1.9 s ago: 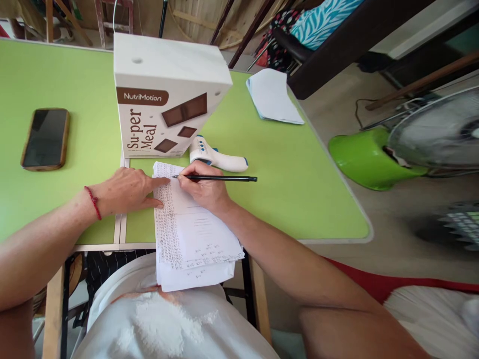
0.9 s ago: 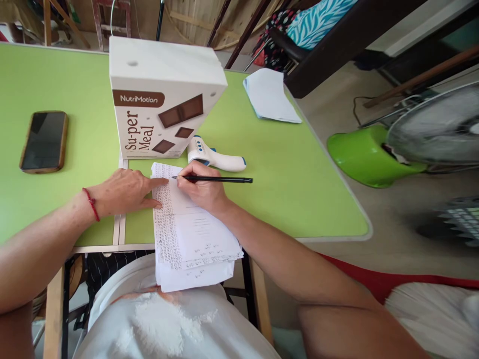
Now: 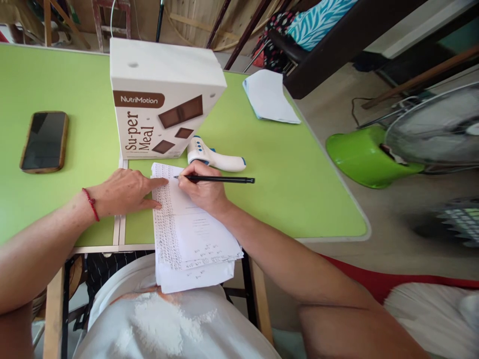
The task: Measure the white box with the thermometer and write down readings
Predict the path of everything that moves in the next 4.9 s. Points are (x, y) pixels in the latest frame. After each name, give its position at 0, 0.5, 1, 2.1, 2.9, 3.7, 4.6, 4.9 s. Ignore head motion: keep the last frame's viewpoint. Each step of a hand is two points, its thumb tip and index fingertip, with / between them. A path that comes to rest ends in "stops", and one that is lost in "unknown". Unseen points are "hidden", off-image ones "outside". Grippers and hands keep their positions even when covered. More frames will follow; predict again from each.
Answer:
white NutriMotion Super Meal box: (162, 106) (162, 106) (162, 106) (145, 78) (181, 144) (183, 144) (184, 143) (182, 105)
white and blue infrared thermometer: (212, 157) (212, 157) (212, 157) (270, 129) (192, 218) (193, 217) (193, 218) (219, 173)
black pen: (215, 178) (234, 183) (196, 196) (220, 194) stops
left hand: (156, 204)/(160, 183) (157, 204)/(160, 184) (153, 199)/(158, 180) (146, 141)/(131, 106) (165, 184)/(165, 160) (166, 187)/(167, 164) (157, 183)/(157, 150) (153, 164)/(145, 125)
right hand: (181, 178)/(184, 181) (195, 170)/(195, 173) (218, 190)/(212, 194) (233, 166)/(237, 147) (173, 240)/(173, 236) (176, 234)/(170, 235) (175, 235)/(171, 226) (202, 203)/(205, 177)

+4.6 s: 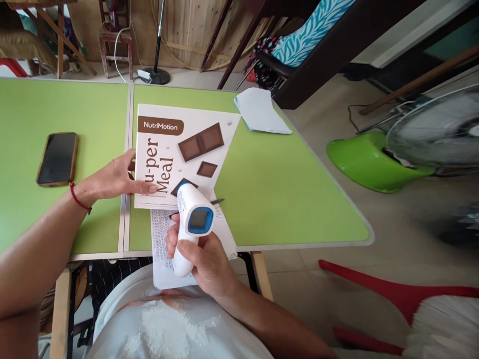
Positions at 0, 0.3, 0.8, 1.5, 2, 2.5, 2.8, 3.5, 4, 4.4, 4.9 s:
white NutriMotion Super Meal box: (180, 158) (176, 128) (153, 127) stops
white and blue infrared thermometer: (191, 223) (208, 184) (204, 163) stops
black pen: (216, 201) (216, 201) (216, 201) (196, 209) (247, 170) (205, 183) stops
left hand: (159, 193)/(158, 163) (155, 176)/(147, 143) (142, 162)/(126, 130) (151, 214)/(156, 190) (161, 215)/(164, 191) stops
right hand: (176, 240)/(172, 233) (199, 210)/(202, 187) (206, 175)/(205, 160) (212, 202)/(209, 203) (207, 170)/(210, 168) (181, 183)/(182, 186) stops

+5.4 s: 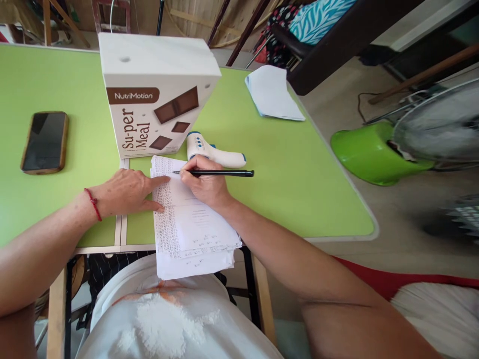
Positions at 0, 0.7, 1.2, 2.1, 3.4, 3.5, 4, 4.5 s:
white NutriMotion Super Meal box: (156, 102) (156, 102) (156, 102) (156, 102) (151, 89) (151, 89) (174, 119) (172, 122)
white and blue infrared thermometer: (212, 153) (212, 153) (212, 153) (212, 153) (248, 122) (251, 135) (200, 195) (188, 197)
black pen: (214, 173) (218, 173) (216, 177) (202, 181) (195, 185) stops
right hand: (183, 172)/(185, 175) (187, 170)/(190, 175) (189, 165)/(188, 163) (215, 181)/(205, 185) (221, 150)/(231, 125) (220, 165)/(219, 146) (182, 212)/(181, 201) (170, 210)/(172, 209)

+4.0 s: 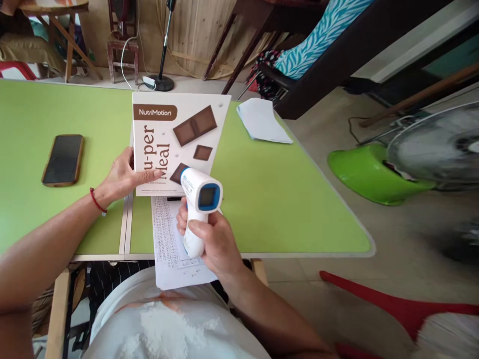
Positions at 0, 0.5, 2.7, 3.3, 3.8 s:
white NutriMotion Super Meal box: (177, 143) (175, 145) (163, 118) (163, 130) (163, 129)
white and blue infrared thermometer: (198, 206) (188, 209) (212, 165) (202, 167) (207, 171)
black pen: (174, 198) (174, 198) (174, 198) (174, 198) (195, 200)
left hand: (165, 174)/(157, 159) (164, 179)/(157, 162) (151, 162)/(136, 129) (149, 164)/(135, 138) (161, 224)/(163, 206)
right hand: (183, 222)/(182, 212) (172, 220)/(175, 220) (207, 183)/(212, 160) (200, 177)/(200, 163) (212, 202)/(210, 205)

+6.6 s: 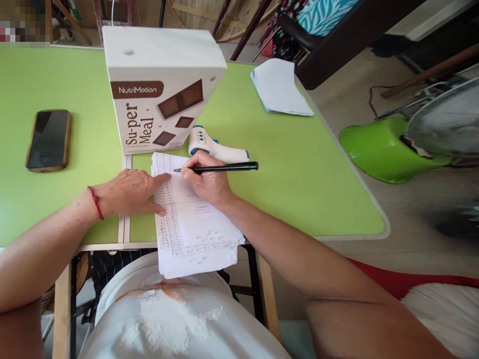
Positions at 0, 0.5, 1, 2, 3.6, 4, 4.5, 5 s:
white NutriMotion Super Meal box: (160, 96) (160, 96) (160, 96) (160, 96) (147, 76) (183, 145) (180, 150) (184, 149)
white and blue infrared thermometer: (214, 149) (214, 149) (214, 149) (214, 149) (234, 119) hidden (224, 184) (229, 183)
black pen: (216, 168) (218, 167) (218, 168) (221, 176) (210, 191) stops
left hand: (162, 210)/(164, 182) (162, 209)/(164, 182) (162, 209)/(164, 181) (161, 209)/(163, 181) (142, 121)/(130, 93) (169, 166)/(168, 135) (172, 178)/(170, 151) (171, 182)/(168, 160)
right hand: (184, 170)/(188, 173) (185, 169)/(189, 173) (185, 170)/(189, 173) (202, 162)/(197, 163) (234, 141)/(239, 115) (306, 236)/(255, 181) (199, 213)/(191, 208) (205, 210)/(191, 206)

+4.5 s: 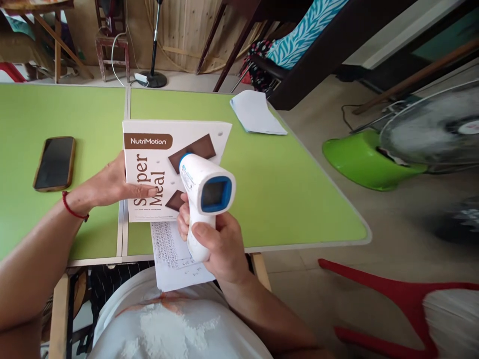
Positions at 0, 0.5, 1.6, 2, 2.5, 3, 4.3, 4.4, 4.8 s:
white NutriMotion Super Meal box: (172, 172) (175, 171) (162, 132) (150, 128) (157, 129) stops
white and blue infrared thermometer: (204, 199) (206, 199) (233, 158) (202, 163) (203, 170) stops
black pen: (204, 206) (204, 206) (204, 206) (204, 206) (204, 206) (285, 167) (206, 190) stops
left hand: (166, 195)/(164, 171) (165, 199)/(163, 179) (147, 168)/(136, 140) (138, 157)/(129, 131) (128, 141)/(103, 126) (158, 213)/(164, 193) (157, 214)/(164, 199) stops
right hand: (190, 225)/(184, 221) (195, 222)/(184, 220) (225, 185)/(223, 168) (200, 174)/(203, 160) (215, 189)/(209, 187) (216, 179)/(222, 179) (176, 191)/(177, 194) stops

